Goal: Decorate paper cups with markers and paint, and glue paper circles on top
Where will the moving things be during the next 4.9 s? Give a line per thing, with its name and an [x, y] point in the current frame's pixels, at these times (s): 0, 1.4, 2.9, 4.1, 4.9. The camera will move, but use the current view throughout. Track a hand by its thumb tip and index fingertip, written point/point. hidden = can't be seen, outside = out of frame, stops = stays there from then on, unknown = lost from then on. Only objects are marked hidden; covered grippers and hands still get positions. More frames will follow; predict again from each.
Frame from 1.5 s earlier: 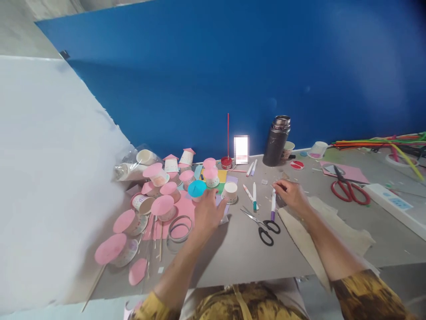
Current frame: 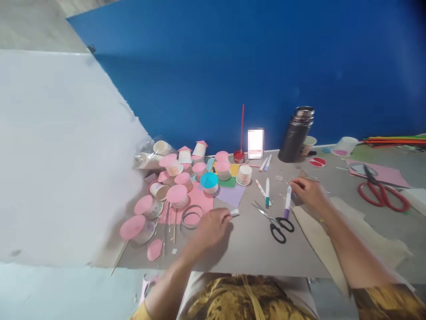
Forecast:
large pink paper sheet: [190, 204] [190, 204] [190, 204] [193, 208] [212, 251]
left hand: [226, 217]/[228, 225] [202, 215]/[205, 220] [201, 215]/[201, 217] [202, 216]/[203, 217] [201, 211]/[202, 214]
right hand: [289, 183]/[289, 186] [286, 182]/[285, 187] [254, 206]/[256, 210] [214, 221]/[213, 223] [255, 275]/[256, 287]

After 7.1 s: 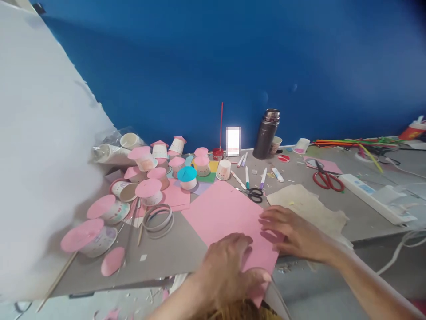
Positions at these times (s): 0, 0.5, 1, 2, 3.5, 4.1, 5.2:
large pink paper sheet: [230, 224] [232, 245] [224, 232] [222, 223] [221, 226] stops
metal ring: [158, 218] [158, 218] [158, 218] [158, 218] [158, 218] [177, 216] [234, 205]
left hand: [260, 266]/[250, 243] [233, 290]/[240, 248] [220, 275]/[223, 233] [203, 249]/[216, 229] [168, 278]/[184, 263] [171, 231]/[179, 230] [228, 214]/[234, 215]
right hand: [271, 245]/[261, 228] [250, 251]/[244, 244] [240, 245]/[230, 229] [251, 240]/[238, 232] [269, 272]/[260, 245] [263, 241]/[258, 236] [252, 229]/[245, 230]

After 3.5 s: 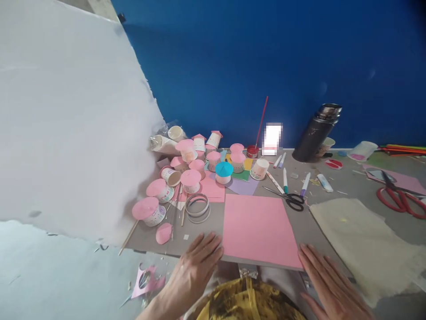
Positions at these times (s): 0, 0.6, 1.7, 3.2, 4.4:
metal ring: [198, 204] [218, 206] [271, 205] [274, 204] [275, 204]
left hand: [208, 257]/[221, 249] [213, 218]/[219, 219] [264, 214]/[271, 216] [265, 214]/[272, 211] [267, 215]/[274, 210]
right hand: [307, 283]/[301, 254] [307, 251]/[300, 245] [292, 235]/[284, 234] [296, 233]/[285, 234] [295, 231]/[286, 233]

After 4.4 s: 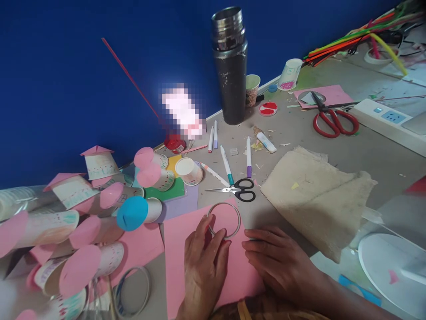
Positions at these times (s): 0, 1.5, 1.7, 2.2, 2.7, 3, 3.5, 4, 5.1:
white marker with purple cap: [249, 156] [247, 158] [258, 146] [220, 162] [201, 191] [198, 194] [223, 177] [255, 198] [242, 256]
left hand: [221, 240]/[225, 231] [226, 228]/[225, 217] [227, 229]/[225, 222] [233, 234]/[226, 227] [229, 233]/[231, 235] [231, 232]/[231, 233] [233, 233]/[229, 234] [232, 231]/[226, 233] [215, 239]/[224, 233]
right hand: [254, 260]/[246, 261] [252, 160]/[247, 164] [252, 149]/[245, 148] [214, 171]/[217, 168] [191, 196]/[200, 197] [191, 198]/[200, 201] [217, 182]/[221, 183] [251, 206]/[251, 209] [237, 272]/[233, 273]

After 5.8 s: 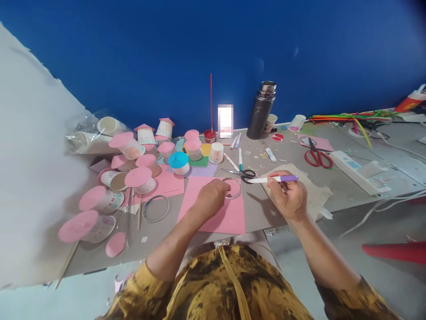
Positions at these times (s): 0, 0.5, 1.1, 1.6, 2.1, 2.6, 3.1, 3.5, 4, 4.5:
large pink paper sheet: [212, 204] [212, 204] [212, 204] [212, 204] [212, 204] [212, 204] [212, 204] [212, 204] [212, 204] [220, 199]
metal ring: [231, 188] [228, 188] [227, 190] [228, 189] [228, 189] [227, 188] [230, 189] [189, 193] [171, 203] [171, 203]
white marker with purple cap: [274, 179] [237, 168] [212, 183] [209, 186] [210, 174] [224, 162] [277, 160] [271, 168] [258, 166] [258, 166]
left hand: [220, 189]/[226, 193] [267, 208]/[251, 183] [256, 203]/[248, 188] [259, 203]/[248, 188] [261, 203]/[246, 182] [266, 206]/[246, 182] [239, 196]/[229, 172] [199, 197]/[184, 179] [211, 244]/[211, 217] [208, 242]/[210, 233]
right hand: [269, 177]/[268, 180] [234, 167]/[236, 168] [210, 182]/[216, 184] [207, 187]/[213, 188] [207, 172]/[212, 174] [222, 158]/[224, 161] [272, 161]/[272, 161] [266, 180]/[265, 167] [244, 211]/[240, 201] [257, 221]/[246, 216]

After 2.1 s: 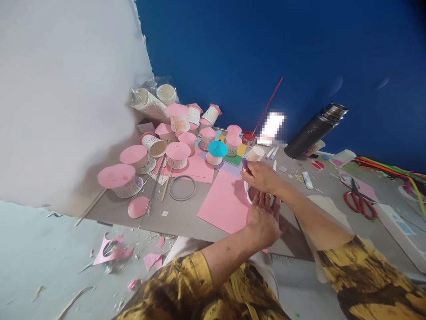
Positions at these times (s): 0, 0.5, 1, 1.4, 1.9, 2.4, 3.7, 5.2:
large pink paper sheet: [234, 206] [234, 206] [234, 206] [234, 206] [234, 206] [251, 203] [240, 203] hidden
metal ring: [256, 196] [256, 195] [261, 197] [224, 185] [203, 187] [203, 187] hidden hidden
white marker with purple cap: [245, 174] [261, 167] [331, 188] [313, 193] [296, 185] stops
black-handled scissors: [275, 187] [275, 187] [275, 187] [275, 187] [275, 187] [275, 187] hidden [303, 223]
left hand: [289, 225]/[276, 197] [294, 231]/[276, 196] [265, 208]/[264, 180] [230, 193]/[221, 169] [227, 244]/[238, 218] [235, 244]/[237, 235] [193, 182]/[205, 175] unknown
right hand: [244, 171]/[246, 175] [261, 163]/[261, 166] [327, 186]/[321, 186] [303, 203]/[304, 190] [273, 226]/[270, 214] [294, 243]/[285, 234] [313, 223]/[297, 223] [300, 231]/[280, 224]

